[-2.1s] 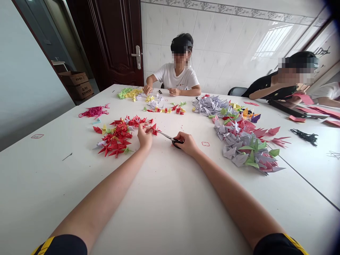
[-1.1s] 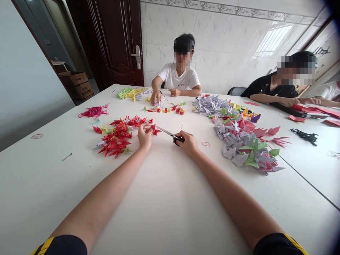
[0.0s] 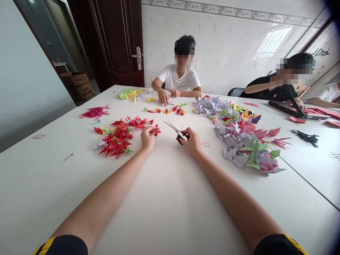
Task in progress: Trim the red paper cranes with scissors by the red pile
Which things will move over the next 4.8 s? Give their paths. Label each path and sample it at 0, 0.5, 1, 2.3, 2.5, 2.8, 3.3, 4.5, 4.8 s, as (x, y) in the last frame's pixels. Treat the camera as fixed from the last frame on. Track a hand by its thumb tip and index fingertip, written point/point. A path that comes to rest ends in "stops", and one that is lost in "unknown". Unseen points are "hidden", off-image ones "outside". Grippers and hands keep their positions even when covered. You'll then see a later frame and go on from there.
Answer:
black-handled scissors: (179, 132) (175, 135) (174, 139) (174, 138) (175, 137) (179, 141) (181, 134) (177, 139) (175, 138)
right hand: (178, 138)/(183, 135) (177, 141)/(180, 138) (177, 144)/(177, 140) (177, 143)/(177, 140) (177, 141)/(179, 139) (181, 142)/(184, 141) (182, 137)/(186, 137) (178, 142)/(182, 141) (175, 142)/(179, 141)

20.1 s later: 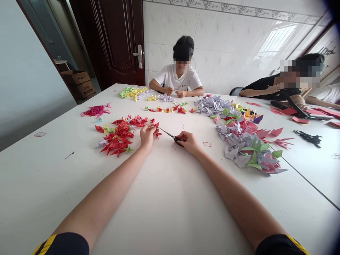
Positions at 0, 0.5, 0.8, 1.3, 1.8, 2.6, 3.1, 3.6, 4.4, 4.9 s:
black-handled scissors: (174, 137) (175, 137) (175, 137) (174, 137) (175, 137) (174, 137) (174, 138) (174, 137) (181, 128) (179, 131)
right hand: (176, 142)/(178, 140) (176, 141)/(179, 139) (177, 142)/(178, 139) (177, 142)/(178, 139) (177, 142)/(178, 139) (177, 142)/(177, 140) (175, 142)/(177, 140) (177, 141)/(177, 139) (185, 134)/(184, 133) (180, 137)/(183, 134)

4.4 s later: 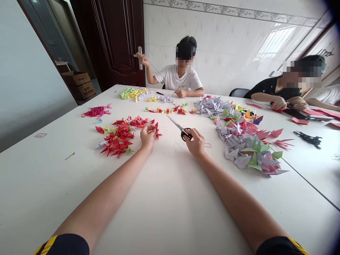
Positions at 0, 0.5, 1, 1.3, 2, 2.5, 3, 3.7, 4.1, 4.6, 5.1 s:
black-handled scissors: (181, 129) (179, 132) (175, 137) (175, 137) (174, 137) (174, 136) (176, 135) (174, 136) stops
right hand: (186, 135)/(184, 134) (181, 138)/(183, 135) (179, 142)/(178, 139) (179, 142)/(178, 140) (179, 142)/(178, 140) (180, 140)/(177, 139) (181, 139)/(179, 138) (179, 141)/(178, 139) stops

